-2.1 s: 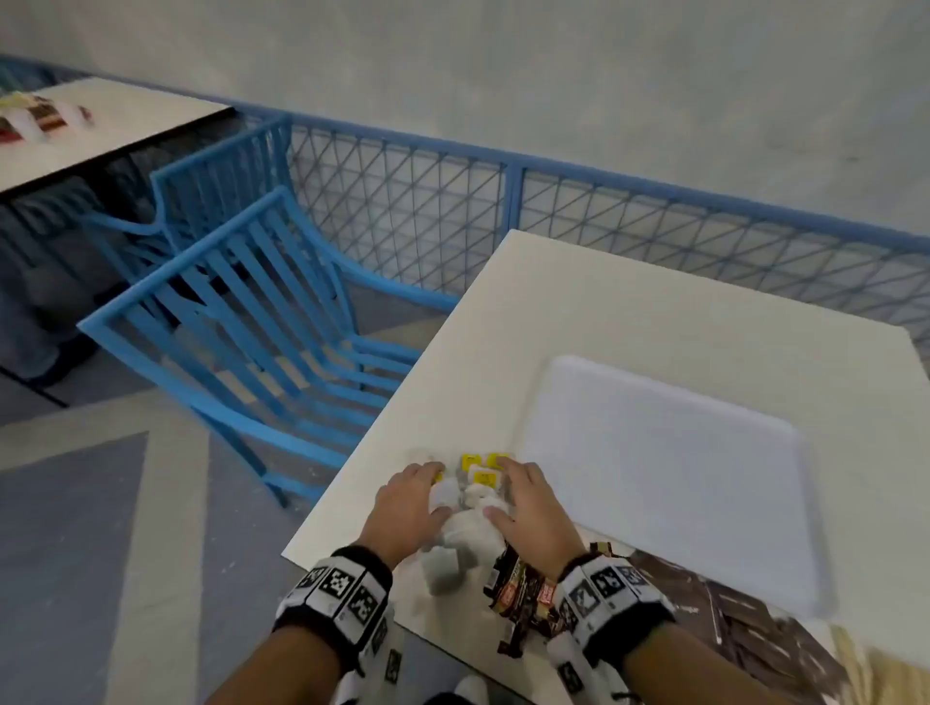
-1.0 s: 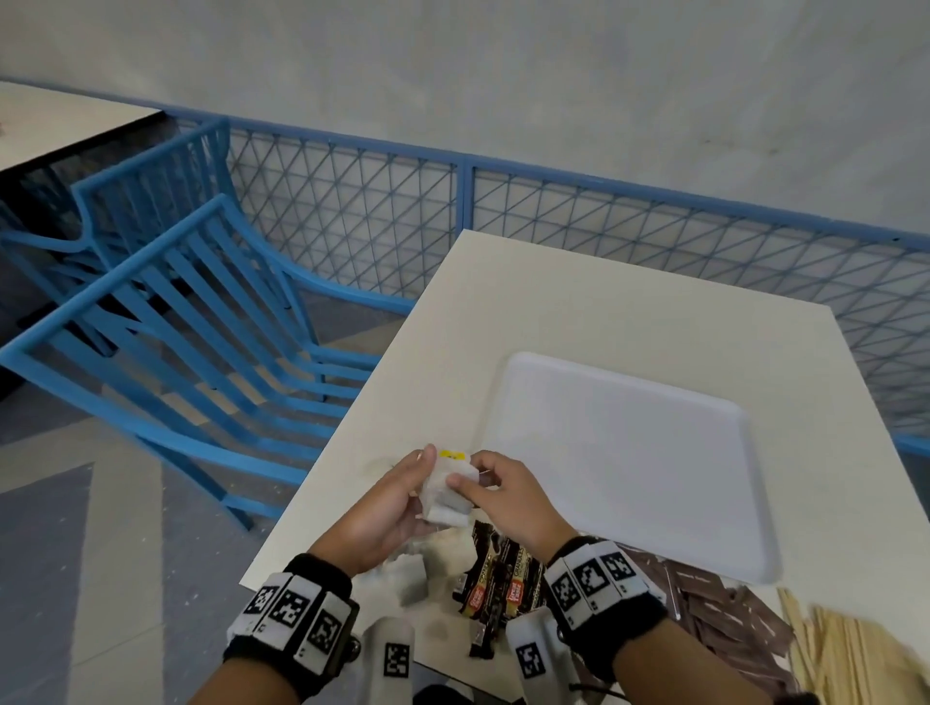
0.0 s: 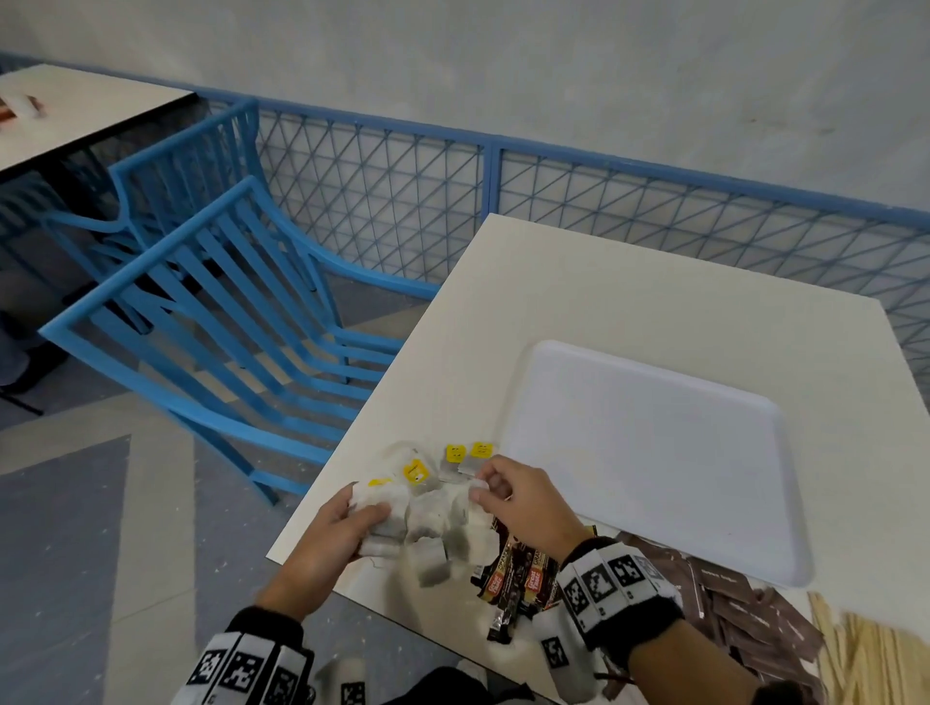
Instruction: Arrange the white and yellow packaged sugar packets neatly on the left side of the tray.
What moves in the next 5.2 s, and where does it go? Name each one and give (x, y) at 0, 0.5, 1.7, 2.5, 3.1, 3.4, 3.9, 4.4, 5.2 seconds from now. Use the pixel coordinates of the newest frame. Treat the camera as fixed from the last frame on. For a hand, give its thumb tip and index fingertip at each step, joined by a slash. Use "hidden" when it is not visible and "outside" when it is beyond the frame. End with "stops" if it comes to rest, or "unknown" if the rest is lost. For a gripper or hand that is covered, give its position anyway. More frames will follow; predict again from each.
bunch of white and yellow packets: (381, 512) (419, 511) (434, 537) (504, 435) (502, 396) (499, 375) (494, 382) (502, 378) (501, 376)
white packet: hidden hidden (535, 493) (653, 441) (585, 356) (565, 347) (562, 339) (554, 335) (567, 301)
left hand: (388, 505)/(395, 489) (435, 470)/(447, 478) (431, 552)/(428, 535) (533, 445)/(520, 436) (531, 405)/(517, 398) (520, 379)/(511, 384) (507, 390)/(509, 380) (522, 381)/(518, 380) (519, 375)/(516, 371)
right hand: (472, 487)/(477, 486) (430, 492)/(433, 484) (533, 492)/(522, 497) (635, 438)/(639, 421) (568, 372)/(566, 360) (558, 348)/(551, 338) (567, 374)/(544, 364) (567, 370)/(540, 354) (567, 374)/(570, 366)

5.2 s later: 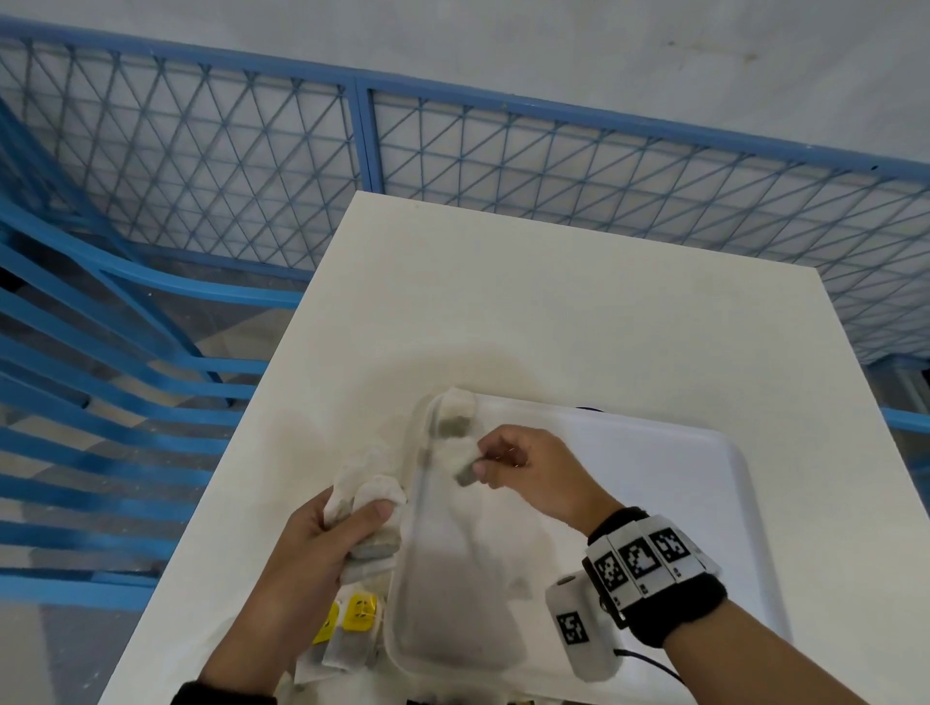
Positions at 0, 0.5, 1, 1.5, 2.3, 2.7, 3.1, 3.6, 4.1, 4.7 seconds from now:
bunch of white and yellow packets: (369, 512) (379, 510) (388, 507) (383, 497) (371, 501) (358, 499) (359, 502) (373, 505) (372, 513) (370, 513)
white packet: (459, 461) (487, 416) (487, 418) (476, 421) stops
white packet: hidden hidden hidden (392, 485) (435, 477) (453, 429) (444, 431) stops
white packet: hidden hidden hidden hidden hidden hidden hidden (394, 472) (437, 461) (480, 430)
left hand: (396, 508)/(395, 491) (397, 506)/(406, 493) (417, 499)/(414, 483) (415, 481)/(413, 476) (378, 481)/(400, 470) (359, 480)/(378, 471) (364, 481)/(383, 474) (394, 480)/(401, 475) (383, 493)/(397, 488) (380, 496)/(394, 489)
right hand: (474, 468)/(476, 458) (494, 423)/(507, 421) (491, 418)/(508, 417) (395, 500)/(420, 503) (446, 492)/(433, 483) (460, 449)/(478, 433) (446, 448)/(479, 424) (403, 478)/(409, 480) (446, 482)/(448, 471) (490, 441)/(501, 440)

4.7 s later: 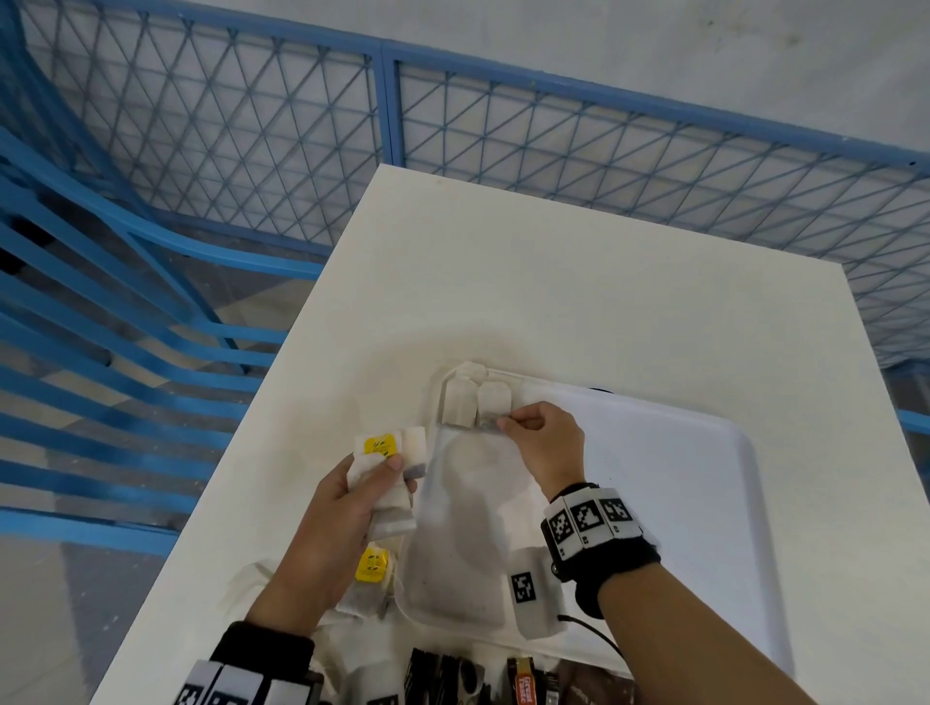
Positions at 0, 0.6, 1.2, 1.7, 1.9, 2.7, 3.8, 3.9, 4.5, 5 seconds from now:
bunch of white and yellow packets: (387, 472) (394, 477) (378, 494) (382, 494) (385, 492) (403, 516) (398, 489) (397, 489) (395, 502) (380, 509)
white packet: (414, 449) (430, 448) (459, 426) stops
white packet with yellow tag: (379, 449) (388, 444) (370, 455) (380, 456) (389, 452) (441, 470) (491, 426) stops
white packet: hidden hidden hidden hidden hidden hidden hidden hidden (430, 461) (452, 443)
left hand: (397, 457)/(410, 452) (408, 449)/(426, 446) (376, 453)/(393, 456) (389, 459)/(395, 461) (394, 459)/(396, 458) (423, 474)/(434, 469) (410, 468)/(415, 477) (406, 471)/(415, 476) (410, 477)/(412, 470) (379, 482)/(389, 489)
right hand: (503, 415)/(514, 415) (449, 431)/(447, 432) (465, 436)/(475, 431) (454, 434)/(476, 428) (451, 430)/(462, 431) (456, 468)/(445, 466) (500, 432)/(521, 419) (499, 432)/(521, 419) (435, 478)/(425, 474) (458, 454)/(476, 442)

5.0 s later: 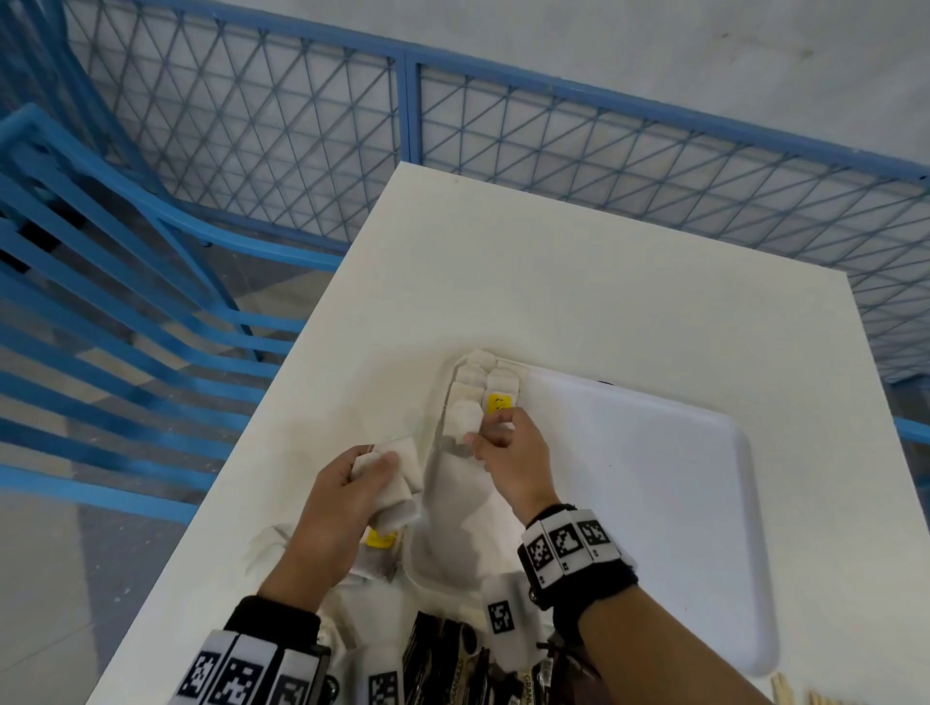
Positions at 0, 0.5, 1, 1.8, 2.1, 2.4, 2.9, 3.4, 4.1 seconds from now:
white packet: hidden hidden (429, 455) (497, 426) stops
white packet: hidden hidden hidden (463, 557) (463, 557) (463, 557) (461, 562) (484, 536) (494, 454)
left hand: (392, 454)/(401, 462) (400, 451)/(405, 454) (410, 444)/(419, 449) (396, 453)/(424, 460) (427, 473)/(420, 479) (426, 486)/(402, 455) (417, 497)/(396, 504) (435, 488)/(421, 479) (457, 455)/(455, 431)
right hand: (466, 434)/(484, 424) (465, 426)/(488, 410) (428, 479)/(430, 472) (498, 436)/(500, 436) (501, 441)/(507, 441) (502, 440)/(521, 437) (465, 554)/(436, 535) (484, 540)/(480, 536) (491, 464)/(506, 462)

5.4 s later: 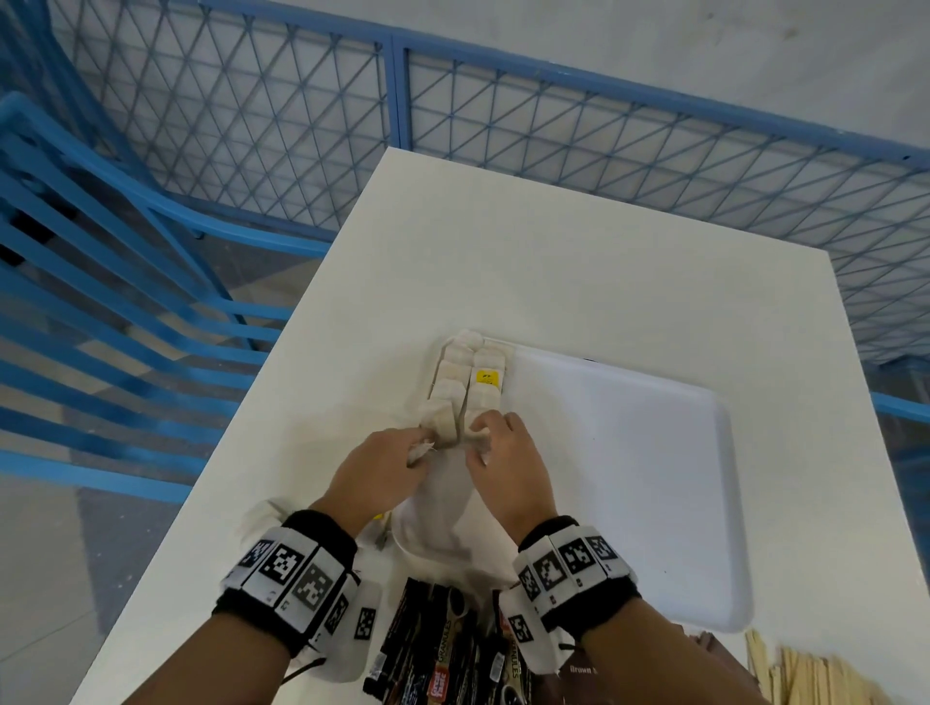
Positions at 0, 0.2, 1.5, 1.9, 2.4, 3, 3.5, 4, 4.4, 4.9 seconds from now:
white packet: hidden hidden (417, 464) (439, 446) stops
bunch of yellow-tagged white packets: hidden hidden hidden hidden hidden (265, 613) (265, 613) (252, 639) (252, 654) (285, 562)
left hand: (423, 452)/(436, 454) (437, 446)/(445, 426) (408, 470)/(423, 452) (380, 504)/(348, 465) (363, 510)/(360, 492) (210, 547)/(215, 553) (251, 633)/(252, 627) (249, 686)/(242, 622) (246, 667)/(235, 662) (291, 553)/(287, 527)
right hand: (471, 442)/(473, 422) (472, 450)/(496, 431) (412, 477)/(418, 472) (427, 463)/(456, 443) (423, 447)/(445, 421) (342, 549)/(349, 507) (342, 541)/(349, 529) (311, 617)/(285, 573) (309, 617)/(305, 593) (347, 571)/(346, 550)

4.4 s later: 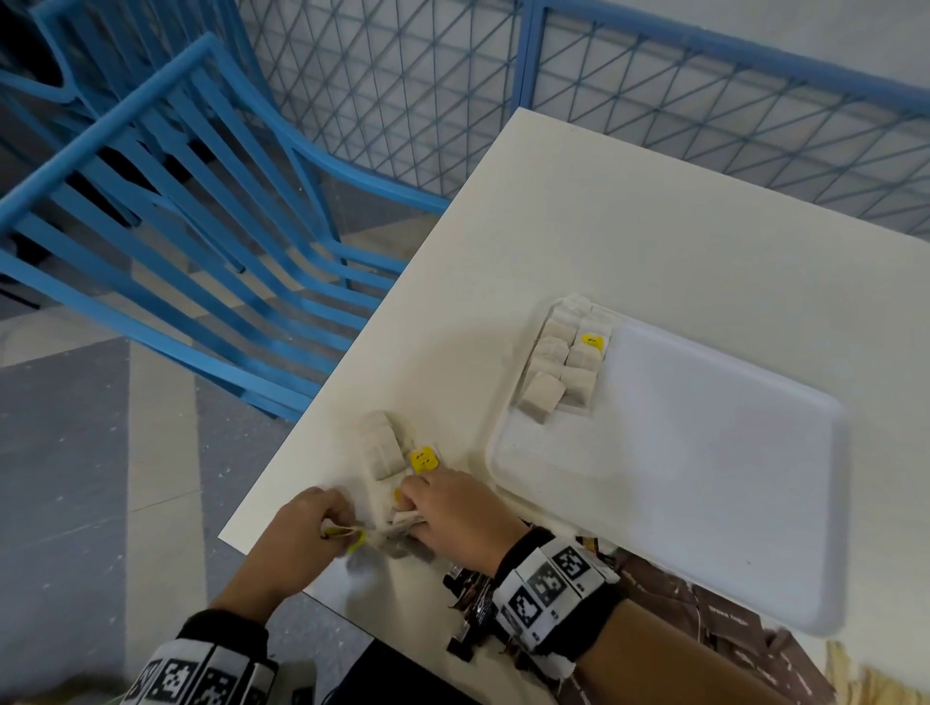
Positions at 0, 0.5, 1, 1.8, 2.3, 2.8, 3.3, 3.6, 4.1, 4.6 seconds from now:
bunch of yellow-tagged white packets: (366, 529) (402, 460) (397, 458) (425, 440) (455, 439) (457, 443) (429, 435) (433, 432) (433, 427) (437, 424)
white packet with yellow tag: hidden hidden hidden hidden hidden (489, 465) (571, 431) (578, 414) (576, 398) (573, 392)
left hand: (350, 544)/(347, 534) (397, 460)/(394, 438) (396, 451)/(388, 450) (404, 417)/(425, 410) (469, 429)/(492, 417) (486, 457)/(490, 427) (451, 443)/(454, 407) (459, 450)/(459, 407) (453, 445)/(457, 402) (455, 443)/(460, 400)
right hand: (409, 514)/(407, 495) (452, 481)/(451, 464) (431, 485)/(424, 467) (461, 449)/(460, 421) (457, 447)/(466, 379) (474, 449)/(494, 446) (561, 419)/(559, 421) (567, 410)/(563, 410) (575, 419)/(573, 413) (551, 421)/(542, 405)

